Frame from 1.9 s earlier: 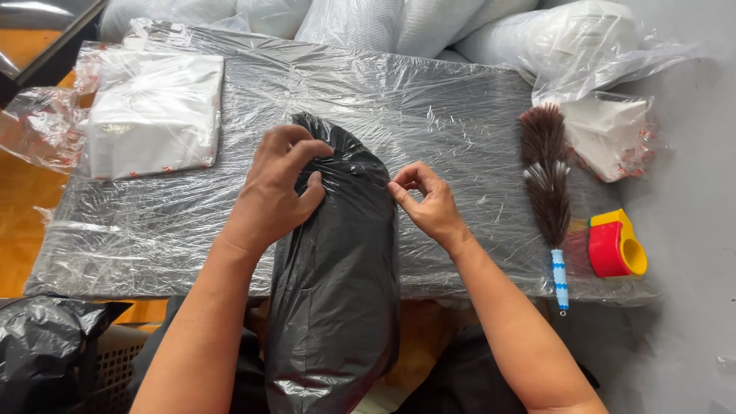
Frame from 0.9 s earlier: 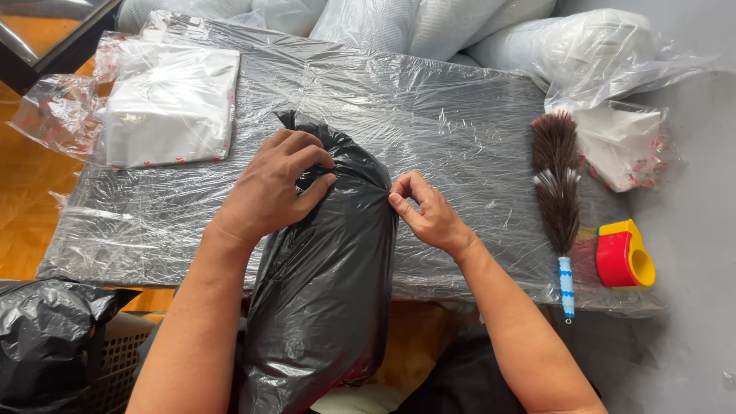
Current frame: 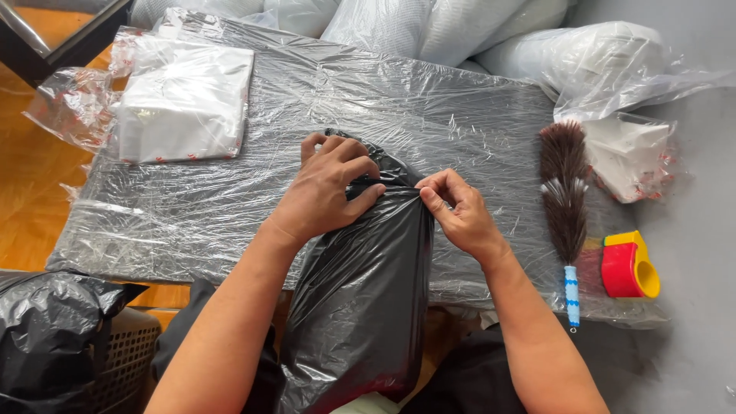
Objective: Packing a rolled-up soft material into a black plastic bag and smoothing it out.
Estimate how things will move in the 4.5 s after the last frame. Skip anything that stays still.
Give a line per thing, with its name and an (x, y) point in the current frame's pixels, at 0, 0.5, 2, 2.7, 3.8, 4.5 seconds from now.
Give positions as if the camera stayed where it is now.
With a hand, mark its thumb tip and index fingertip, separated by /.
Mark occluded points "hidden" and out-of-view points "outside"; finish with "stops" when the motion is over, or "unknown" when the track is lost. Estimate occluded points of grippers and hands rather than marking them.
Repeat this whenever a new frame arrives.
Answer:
black plastic bag package: (360, 279) (354, 279) (345, 279) (376, 275) (369, 267) (368, 265)
left hand: (381, 191)/(372, 180) (362, 174)/(353, 171) (352, 182)/(340, 182) (359, 180)/(349, 180) (357, 169)/(322, 182) (345, 204)/(325, 223)
right hand: (425, 191)/(429, 200) (403, 185)/(407, 190) (406, 192)/(415, 204) (435, 184)/(438, 194) (439, 169)/(424, 168) (437, 228)/(416, 236)

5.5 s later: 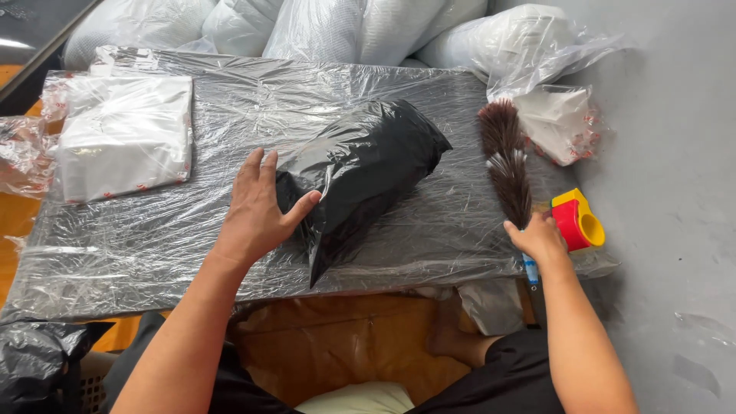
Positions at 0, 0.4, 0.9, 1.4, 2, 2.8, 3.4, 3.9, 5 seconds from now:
black plastic bag package: (359, 175) (358, 175) (348, 177) (360, 174) (376, 164) (340, 187) (347, 184) (359, 177) (351, 142)
brown feather duster with blue handle: (511, 184) (519, 165) (453, 154) (482, 149) (372, 206) (413, 136) (425, 132) (485, 157) (491, 165)
left hand: (320, 197)/(272, 157) (336, 219)/(281, 168) (334, 218)/(281, 170) (331, 212)/(279, 167) (284, 190)/(270, 169) (261, 174)/(229, 154) (256, 165)/(222, 160) (271, 179)/(250, 210) (283, 175)/(268, 158)
right hand: (508, 224)/(535, 219) (521, 208)/(531, 210) (494, 215)/(499, 211) (502, 209)/(510, 203) (449, 248)/(448, 237) (481, 200)/(484, 183) (488, 176)/(492, 169) (496, 168)/(519, 159) (412, 170)/(428, 138)

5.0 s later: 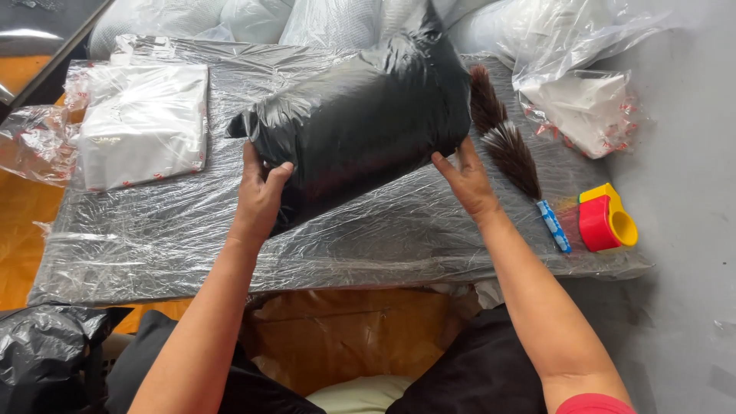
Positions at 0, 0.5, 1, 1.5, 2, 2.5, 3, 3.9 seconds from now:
black plastic bag package: (362, 127) (382, 159) (383, 160) (398, 154) (371, 165) (373, 172) (387, 186) (388, 194)
brown feather duster with blue handle: (511, 155) (511, 155) (510, 150) (354, 214) (396, 181) (494, 144) (511, 171) (512, 155)
left hand: (291, 161)/(276, 143) (346, 223)/(293, 180) (331, 187)/(284, 130) (330, 200)/(292, 149) (335, 190)/(296, 134) (309, 169)/(270, 127) (307, 169)/(292, 175) (322, 184)/(301, 188)
right hand: (426, 157)/(444, 123) (459, 196)/(464, 180) (533, 195)/(547, 197) (415, 276)/(414, 260) (450, 243)/(442, 238) (503, 207)/(493, 204) (517, 184)/(536, 177) (461, 174)/(504, 144)

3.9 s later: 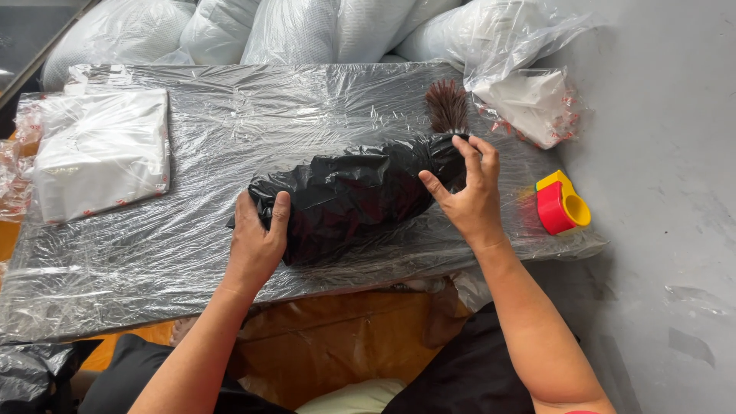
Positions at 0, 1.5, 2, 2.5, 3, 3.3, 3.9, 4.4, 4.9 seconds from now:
black plastic bag package: (354, 198) (350, 206) (351, 208) (360, 197) (325, 192) (312, 201) (314, 170) (307, 174) (307, 176)
brown feather duster with blue handle: (452, 129) (452, 129) (452, 129) (452, 129) (452, 129) (452, 129) (452, 129) (452, 129) (456, 158)
left hand: (288, 193)/(270, 200) (301, 214)/(279, 203) (304, 218)/(280, 200) (321, 230)/(279, 195) (259, 173)/(209, 148) (333, 259)/(267, 211) (314, 229)/(270, 186) (348, 243)/(344, 200) (329, 221)/(340, 210)
right hand: (420, 172)/(455, 141) (435, 164)/(448, 171) (445, 164)/(457, 174) (452, 184)/(463, 192) (362, 300)/(359, 274) (392, 244)/(398, 193) (366, 228)/(376, 216) (365, 241)/(365, 223) (454, 208)/(477, 191)

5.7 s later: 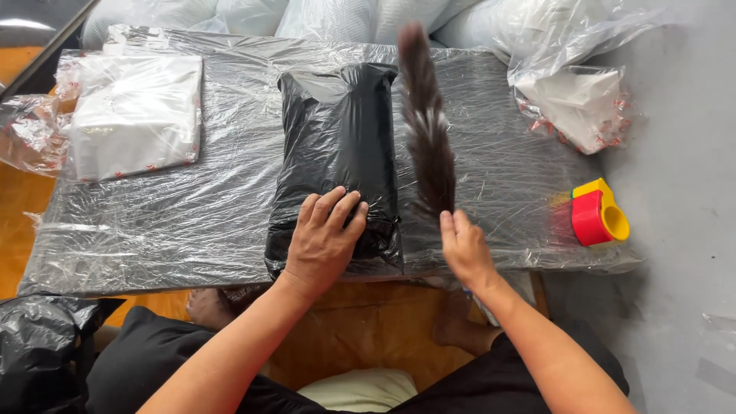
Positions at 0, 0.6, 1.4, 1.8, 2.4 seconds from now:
brown feather duster with blue handle: (432, 155) (377, 145) (389, 201) (399, 148) (470, 143)
left hand: (355, 213)/(367, 204) (358, 220)/(368, 205) (224, 174)/(218, 160) (218, 156)/(237, 166) (275, 177)/(265, 184)
right hand: (445, 216)/(447, 233) (433, 219)/(429, 217) (487, 213)/(482, 207) (478, 195)/(478, 188) (493, 184)/(502, 181)

